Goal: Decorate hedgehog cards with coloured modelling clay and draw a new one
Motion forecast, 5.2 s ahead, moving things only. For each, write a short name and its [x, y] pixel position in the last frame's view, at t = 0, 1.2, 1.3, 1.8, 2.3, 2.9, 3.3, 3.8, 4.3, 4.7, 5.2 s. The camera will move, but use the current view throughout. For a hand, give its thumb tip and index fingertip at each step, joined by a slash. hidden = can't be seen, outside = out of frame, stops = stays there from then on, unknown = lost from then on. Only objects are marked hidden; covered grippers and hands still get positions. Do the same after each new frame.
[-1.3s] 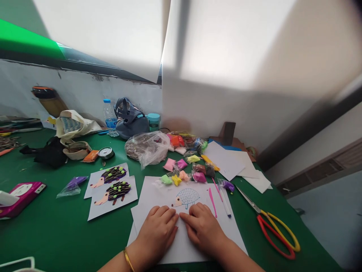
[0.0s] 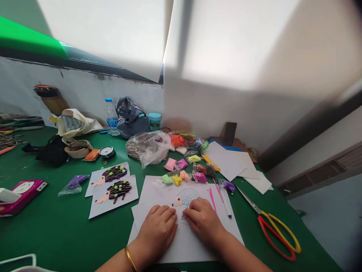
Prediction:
tiny piece of pink modelling clay: [183, 218] [183, 217] [183, 217] hidden hidden hidden [178, 205] hidden hidden hidden hidden
right hand: [187, 213]/[184, 215] [185, 214]/[183, 213] [185, 216]/[184, 215] [185, 208]/[183, 210] [178, 202]/[179, 203] [176, 203]/[178, 203] [186, 203]/[179, 203] [186, 213]/[176, 207] [185, 216]/[175, 209] [186, 217]/[178, 214] [185, 217]/[176, 211]

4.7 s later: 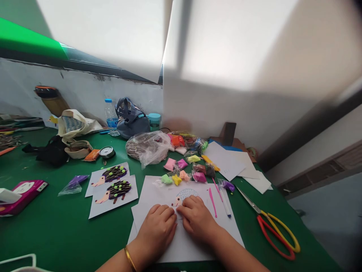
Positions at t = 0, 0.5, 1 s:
right hand: [185, 217]/[178, 213] [185, 217]/[176, 211] [205, 200]/[196, 194]

